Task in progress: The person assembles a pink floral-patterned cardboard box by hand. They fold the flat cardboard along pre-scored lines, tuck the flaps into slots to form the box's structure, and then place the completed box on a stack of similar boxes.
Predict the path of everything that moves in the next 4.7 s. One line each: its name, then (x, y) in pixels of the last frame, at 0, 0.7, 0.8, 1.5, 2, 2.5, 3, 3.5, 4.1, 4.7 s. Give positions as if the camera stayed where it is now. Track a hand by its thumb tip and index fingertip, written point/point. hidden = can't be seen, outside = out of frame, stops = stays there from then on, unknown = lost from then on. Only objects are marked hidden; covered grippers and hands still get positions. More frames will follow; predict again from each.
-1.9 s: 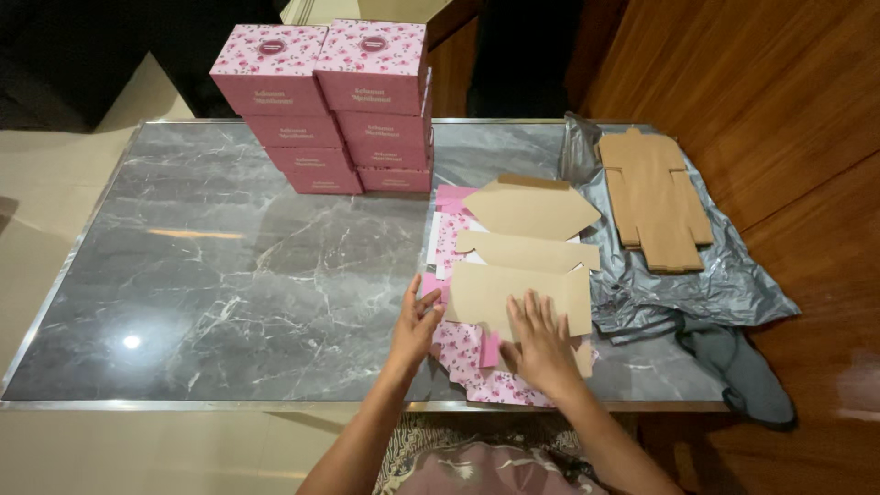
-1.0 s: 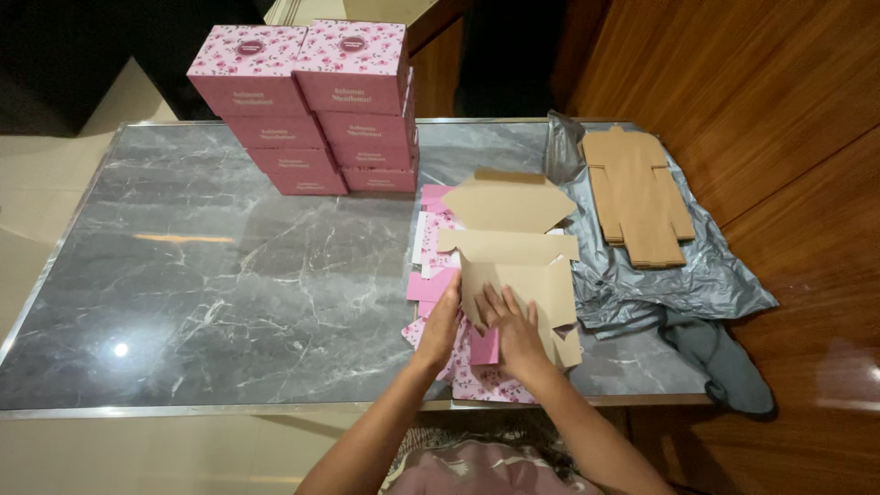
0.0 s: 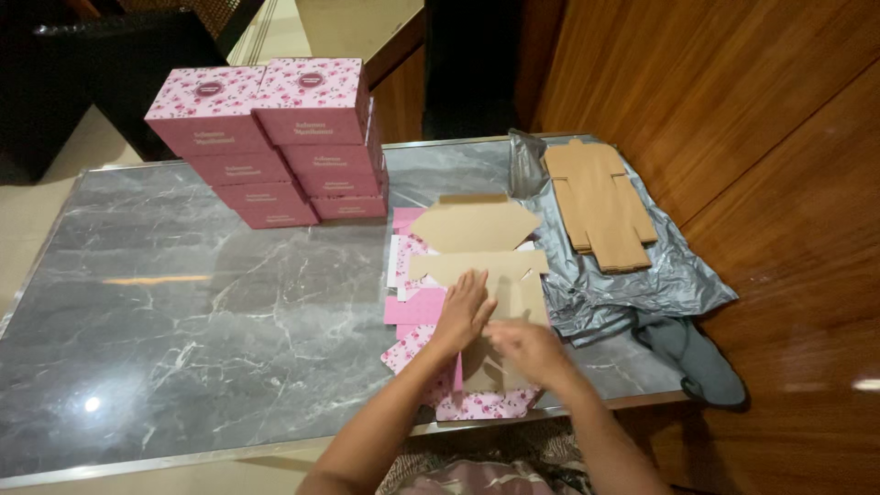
pink floral cardboard box with tan interior: (491, 292) (493, 315) (492, 314) (478, 315) (471, 319) (471, 314) (471, 310) (474, 316) (482, 318) (497, 333)
left hand: (493, 301)/(483, 271) (508, 332)/(505, 295) (508, 333)/(505, 295) (401, 298)/(368, 285) (380, 300)/(359, 293) (391, 288)/(391, 273) (471, 306)/(440, 275) (435, 285)/(426, 263) (429, 242)/(422, 228) (449, 275)/(458, 253)
right hand: (496, 339)/(487, 335) (562, 283)/(555, 267) (554, 288)/(551, 270) (481, 319)/(502, 274) (478, 323)/(491, 282) (469, 329)/(468, 294) (462, 337)/(470, 321) (491, 312)/(501, 271) (542, 370)/(543, 333) (511, 248)/(517, 239)

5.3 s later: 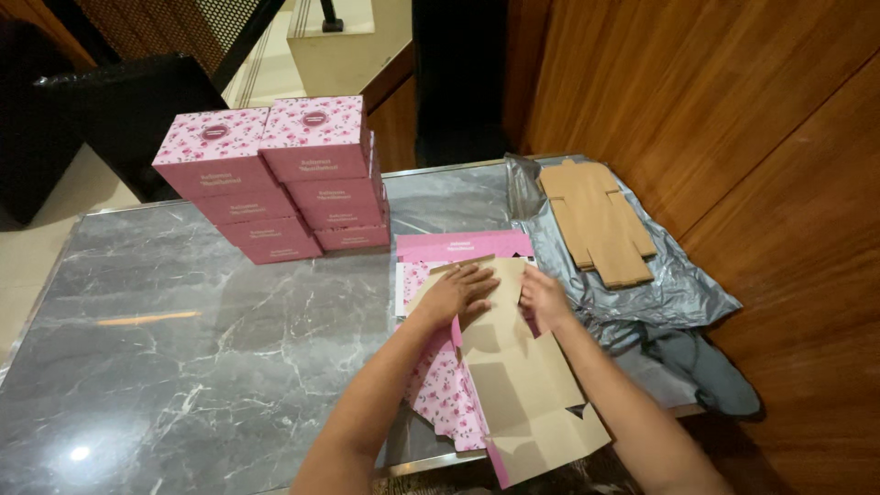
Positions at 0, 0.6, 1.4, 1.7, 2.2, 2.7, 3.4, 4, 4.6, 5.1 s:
pink floral cardboard box with tan interior: (514, 357) (505, 363) (500, 361) (495, 363) (500, 370) (504, 371) (507, 367) (476, 307) (481, 307) (470, 322)
left hand: (488, 307)/(495, 281) (465, 291)/(475, 257) (393, 305)/(367, 298) (396, 332)/(378, 330) (415, 327)/(387, 321) (464, 323)/(442, 294) (456, 277)/(457, 256) (415, 312)/(409, 297) (495, 329)/(495, 328) (508, 336)/(509, 335)
right hand: (518, 277)/(517, 260) (468, 305)/(487, 261) (457, 325)/(448, 290) (457, 321)/(455, 274) (456, 340)/(442, 311) (470, 334)/(451, 309) (495, 287)/(490, 260) (610, 385)/(607, 360) (573, 356)/(573, 348) (553, 349)/(557, 341)

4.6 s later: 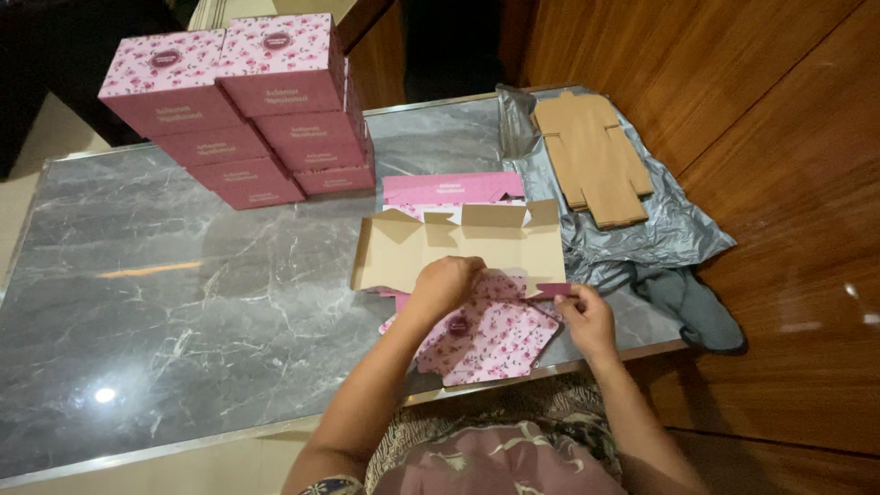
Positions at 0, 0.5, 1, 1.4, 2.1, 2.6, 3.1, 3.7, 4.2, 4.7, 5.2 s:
pink floral cardboard box with tan interior: (465, 253) (453, 268) (455, 272) (447, 284) (446, 285) (450, 279) (445, 282) (431, 281) (449, 268) (466, 259) (469, 219)
left hand: (478, 275)/(478, 274) (491, 282)/(492, 281) (494, 296)/(498, 287) (489, 308)/(508, 296) (492, 315)/(515, 299) (502, 317)/(514, 306) (500, 289)/(499, 262) (447, 248)/(467, 245) (471, 258)/(490, 274) (485, 256)/(512, 263) (487, 281)/(489, 270)
right hand: (557, 300)/(558, 292) (536, 293)/(541, 286) (540, 294)/(544, 286) (533, 303)/(536, 294) (526, 315)/(531, 308) (524, 310)/(525, 302) (537, 285)/(535, 264) (516, 271)/(507, 265) (540, 293)/(536, 287) (534, 297)/(531, 287) (526, 288)/(529, 265)

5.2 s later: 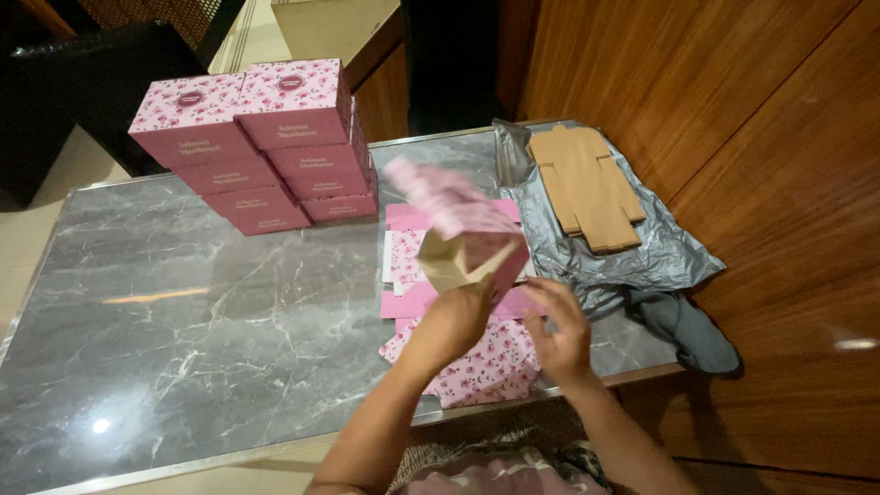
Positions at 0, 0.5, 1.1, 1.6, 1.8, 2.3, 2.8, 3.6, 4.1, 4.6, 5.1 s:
pink floral cardboard box with tan interior: (467, 241) (495, 266) (497, 262) (493, 268) (491, 266) (481, 271) (482, 274) (476, 272) (473, 267) stops
left hand: (485, 301)/(487, 290) (472, 288)/(469, 279) (488, 300)/(479, 292) (495, 314)/(493, 288) (493, 320)/(489, 294) (470, 335)/(467, 325) (476, 339)/(469, 329) (475, 338)/(470, 330) (465, 331)/(463, 321) (464, 330)/(466, 319) (469, 329)/(471, 324)
right hand: (522, 308)/(525, 286) (534, 282)/(539, 276) (518, 291)/(526, 282) (516, 305)/(521, 295) (512, 301)/(521, 295) (500, 320)/(503, 314) (502, 319)/(506, 316) (494, 323)/(496, 318) (490, 317)/(490, 310) stops

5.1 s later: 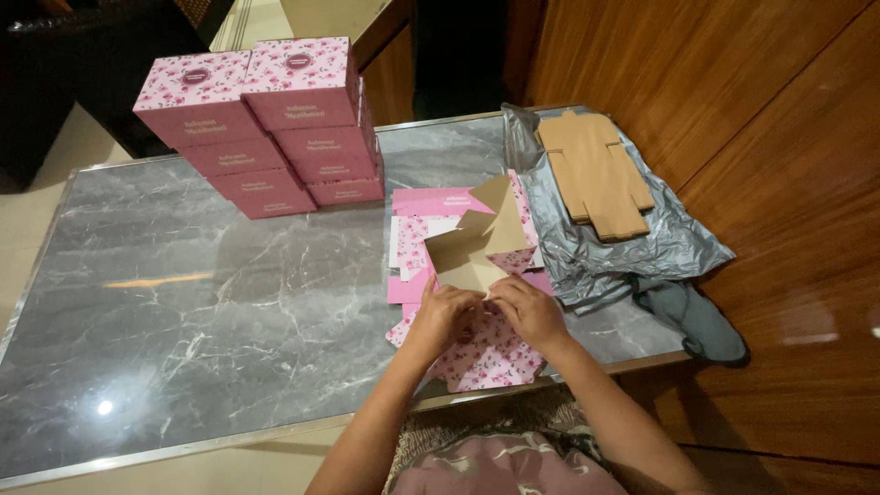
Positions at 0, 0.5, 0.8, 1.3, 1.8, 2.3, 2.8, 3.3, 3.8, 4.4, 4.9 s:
left hand: (477, 313)/(479, 308) (477, 313)/(478, 307) (478, 312)/(480, 309) (472, 316)/(476, 308) (471, 319)/(478, 313) (468, 316)/(478, 306) (478, 303)/(479, 294) (477, 300)/(481, 289) (475, 266)/(475, 260) (477, 266)/(486, 278) (478, 264)/(489, 262)
right hand: (496, 299)/(494, 290) (499, 294)/(501, 288) (496, 298)/(495, 291) (502, 301)/(501, 293) (506, 300)/(508, 294) (503, 297)/(501, 290) (503, 287)/(498, 281) (501, 283)/(498, 277) (520, 277)/(538, 246) (518, 292)/(529, 269) (517, 292)/(523, 274)

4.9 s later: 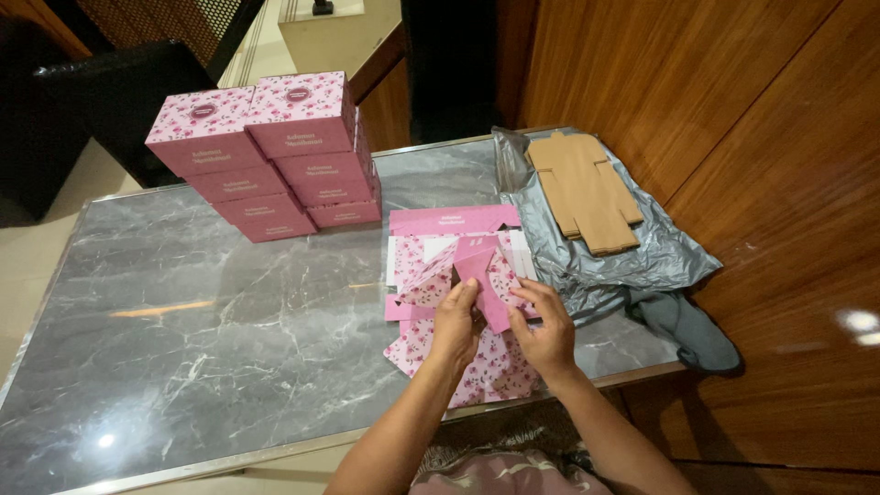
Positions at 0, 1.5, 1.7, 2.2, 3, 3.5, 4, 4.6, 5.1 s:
pink floral cardboard box with tan interior: (465, 278) (468, 285) (467, 287) (464, 289) (487, 274) (530, 244) (484, 274) (470, 262) (469, 264)
left hand: (474, 281)/(484, 279) (469, 290)/(483, 287) (477, 288)/(485, 288) (482, 289)/(490, 284) (495, 296)/(519, 293) (468, 330)/(475, 332) (456, 324)/(448, 317) (473, 319)/(470, 312) (470, 324)/(473, 314)
right hand: (511, 306)/(516, 289) (520, 301)/(527, 285) (516, 305)/(523, 290) (515, 302)/(522, 288) (508, 291)/(502, 294) (517, 294)/(526, 290) (493, 309)/(489, 294) (506, 311)/(503, 297) (502, 302)/(505, 298)

